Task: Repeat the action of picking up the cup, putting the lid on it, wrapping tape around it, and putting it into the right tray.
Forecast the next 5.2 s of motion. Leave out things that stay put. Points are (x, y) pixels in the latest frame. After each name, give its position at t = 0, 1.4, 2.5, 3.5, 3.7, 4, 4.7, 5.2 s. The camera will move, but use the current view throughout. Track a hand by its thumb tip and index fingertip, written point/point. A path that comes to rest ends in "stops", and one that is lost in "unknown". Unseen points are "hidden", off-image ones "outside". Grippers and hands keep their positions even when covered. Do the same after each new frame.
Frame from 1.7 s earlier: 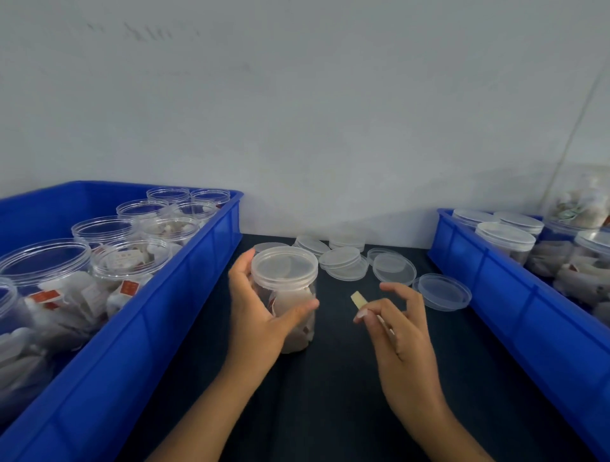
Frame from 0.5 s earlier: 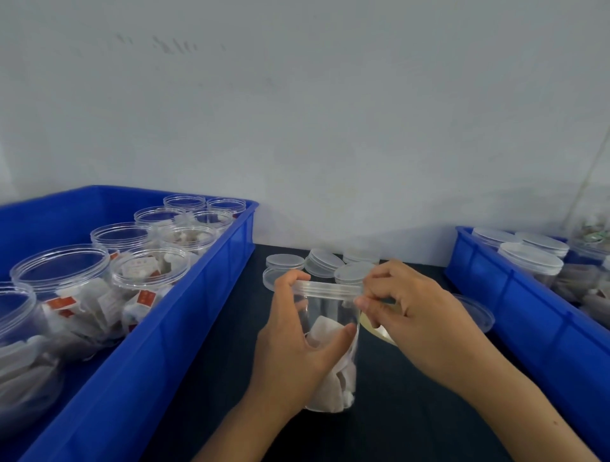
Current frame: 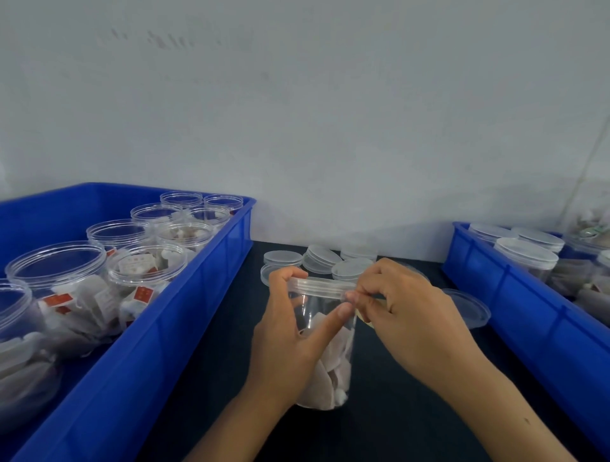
roll of clear tape: (374, 316) (371, 319) (386, 344) (395, 311) (410, 308) (406, 311) (389, 317) (389, 322)
left hand: (355, 314)/(318, 276) (357, 314)/(310, 270) (360, 316)/(324, 281) (343, 308)/(315, 279) (341, 302)/(315, 278) (329, 314)/(316, 279) (336, 322)/(304, 271) (339, 319)/(302, 273)
right hand: (345, 283)/(367, 316) (345, 286)/(367, 320) (364, 303)/(369, 327) (385, 305)/(399, 337) (395, 305)/(419, 339) (382, 301)/(401, 332) (369, 304)/(390, 337) (376, 308)/(391, 341)

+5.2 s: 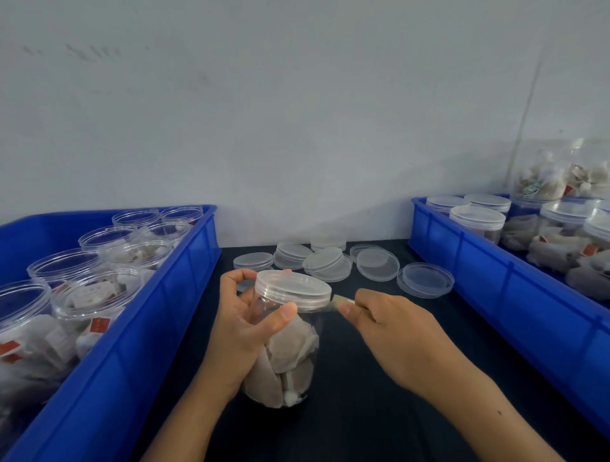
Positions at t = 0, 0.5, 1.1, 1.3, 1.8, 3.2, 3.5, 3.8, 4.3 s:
clear lidded jar of tea bags: (285, 339) (287, 341) (283, 328) (280, 329) (263, 331) (283, 343) (276, 341) (282, 344) (288, 346)
roll of clear tape: (353, 307) (350, 307) (338, 313) (335, 312) (334, 311) (343, 301) (350, 288) (347, 292) (348, 293)
left hand: (302, 313)/(263, 274) (295, 315)/(265, 274) (327, 317)/(273, 267) (320, 316)/(265, 270) (295, 313)/(247, 270) (301, 312)/(259, 275) (298, 312)/(256, 274) (301, 316)/(262, 276) (300, 318)/(268, 281)
right hand: (338, 295)/(358, 325) (332, 297)/(355, 327) (320, 300)/(341, 332) (312, 309)/(335, 331) (317, 309)/(352, 336) (333, 294)/(356, 318) (349, 295)/(356, 310) (343, 297)/(352, 307) (338, 295)/(346, 310)

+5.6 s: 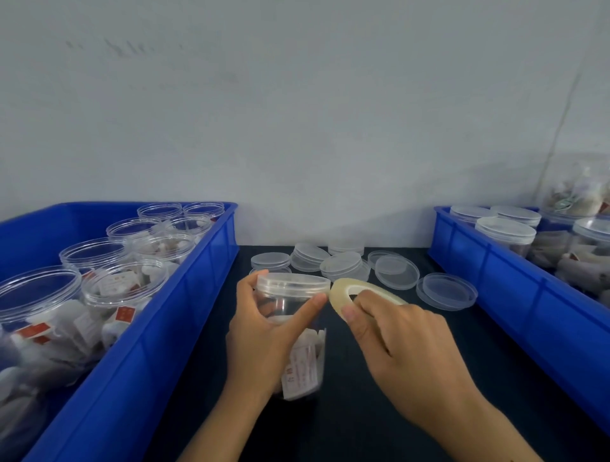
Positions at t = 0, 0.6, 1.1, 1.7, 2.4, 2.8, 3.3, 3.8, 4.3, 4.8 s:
clear lidded jar of tea bags: (294, 335) (308, 343) (315, 346) (301, 341) (304, 341) (310, 345) (309, 344) (303, 339) (290, 342) (305, 349)
roll of clear tape: (367, 303) (378, 299) (376, 297) (370, 309) (382, 302) (379, 309) (375, 315) (361, 310) (358, 311) (377, 311)
left hand: (328, 303)/(279, 268) (334, 323)/(306, 281) (336, 316)/(294, 283) (342, 316)/(279, 274) (335, 325)/(299, 281) (336, 343)/(311, 287) (330, 323)/(309, 283) (333, 325)/(292, 266) (318, 314)/(277, 268) (326, 331)/(299, 280)
right hand: (347, 312)/(357, 334) (368, 294)/(373, 316) (370, 303)/(363, 312) (334, 311)/(347, 319) (359, 308)/(389, 328) (362, 313)/(382, 332) (349, 311)/(376, 340) (342, 306)/(360, 340) (347, 312)/(361, 331) (361, 309)/(377, 326)

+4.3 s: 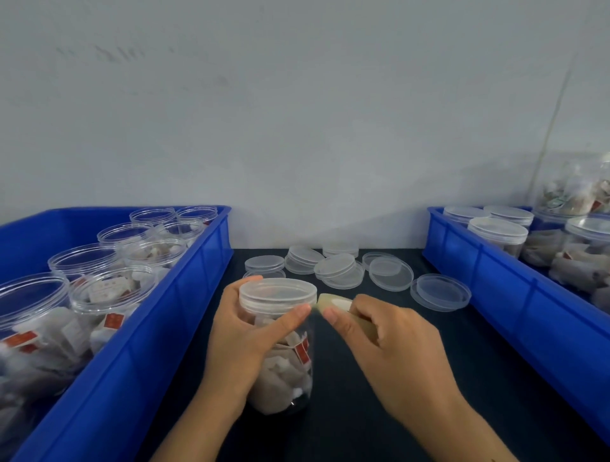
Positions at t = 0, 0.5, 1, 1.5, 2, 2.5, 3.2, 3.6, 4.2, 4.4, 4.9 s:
clear lidded jar of tea bags: (279, 347) (294, 354) (303, 346) (301, 344) (294, 347) (296, 348) (295, 356) (278, 367) (284, 367) (286, 368) (314, 369)
roll of clear tape: (346, 314) (366, 314) (366, 318) (357, 321) (363, 323) (368, 320) (359, 334) (348, 319) (337, 321) (342, 320) (379, 314)
left hand: (306, 319)/(267, 272) (314, 335)/(290, 283) (295, 298)/(285, 251) (362, 348)/(274, 250) (327, 344)/(284, 274) (322, 343)/(286, 281) (332, 330)/(291, 289) (288, 297)/(268, 297) (310, 313)/(282, 294) (309, 315)/(285, 290) (309, 345)/(327, 315)
right hand: (333, 317)/(350, 335) (348, 313)/(367, 329) (344, 315)/(358, 325) (330, 305)/(349, 328) (371, 335)/(330, 295) (368, 314)/(332, 291) (381, 367)/(333, 324) (373, 362)/(319, 319) (327, 307)/(337, 358) (330, 315)/(339, 353) (369, 313)/(378, 332)

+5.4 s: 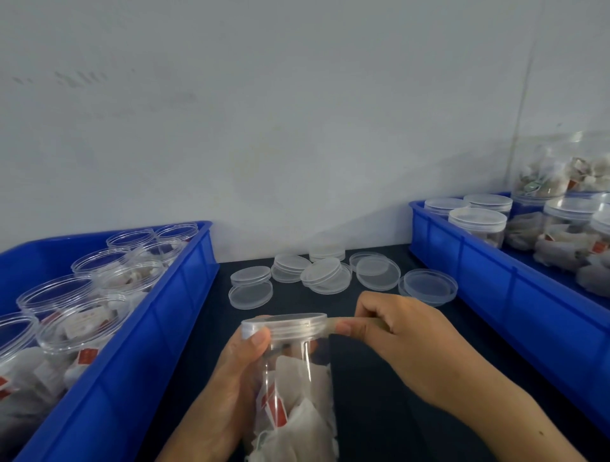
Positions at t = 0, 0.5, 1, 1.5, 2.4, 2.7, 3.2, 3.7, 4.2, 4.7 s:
clear lidded jar of tea bags: (291, 391) (294, 391) (277, 384) (257, 372) (269, 353) (268, 337) (274, 315) (287, 312) (305, 334) (296, 315)
roll of clear tape: (362, 327) (359, 339) (330, 340) (313, 344) (326, 334) (331, 313) (355, 292) (361, 290) (383, 277) (405, 266)
left hand: (280, 373)/(301, 331) (285, 342)/(298, 328) (316, 340)/(246, 292) (303, 351)/(257, 275) (321, 345)/(266, 276) (330, 346)/(261, 272) (344, 328)/(258, 247) (351, 340)/(277, 251) (393, 389)/(306, 267) (358, 341)/(279, 258)
right hand: (338, 327)/(359, 335) (329, 323)/(354, 340) (314, 321)/(327, 343) (307, 333)/(311, 355) (316, 334)/(329, 360) (319, 317)/(331, 341) (324, 298)/(337, 322) (344, 294)/(361, 319) (382, 261)/(383, 295) (398, 264)/(410, 294)

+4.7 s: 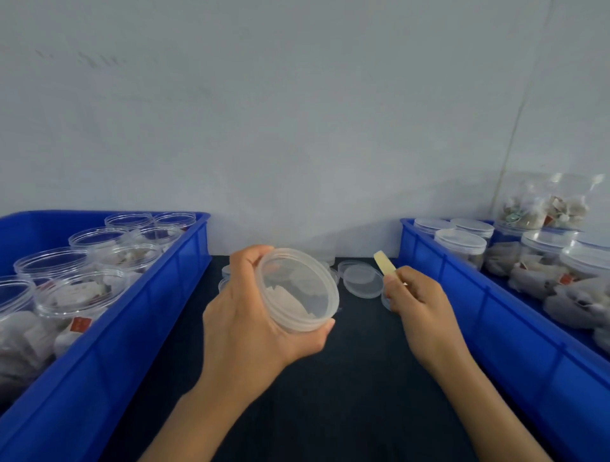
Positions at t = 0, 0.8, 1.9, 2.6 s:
clear lidded jar of tea bags: (288, 303) (284, 330) (296, 347) (324, 329)
roll of clear tape: (390, 271) (344, 324) hidden (349, 346)
left hand: (341, 332)/(278, 250) (339, 335)/(271, 270) (345, 341)/(286, 281) (342, 305)/(312, 268)
right hand: (384, 271)/(392, 300) (316, 328)/(328, 336) (324, 303)/(306, 278) (296, 321)/(325, 232)

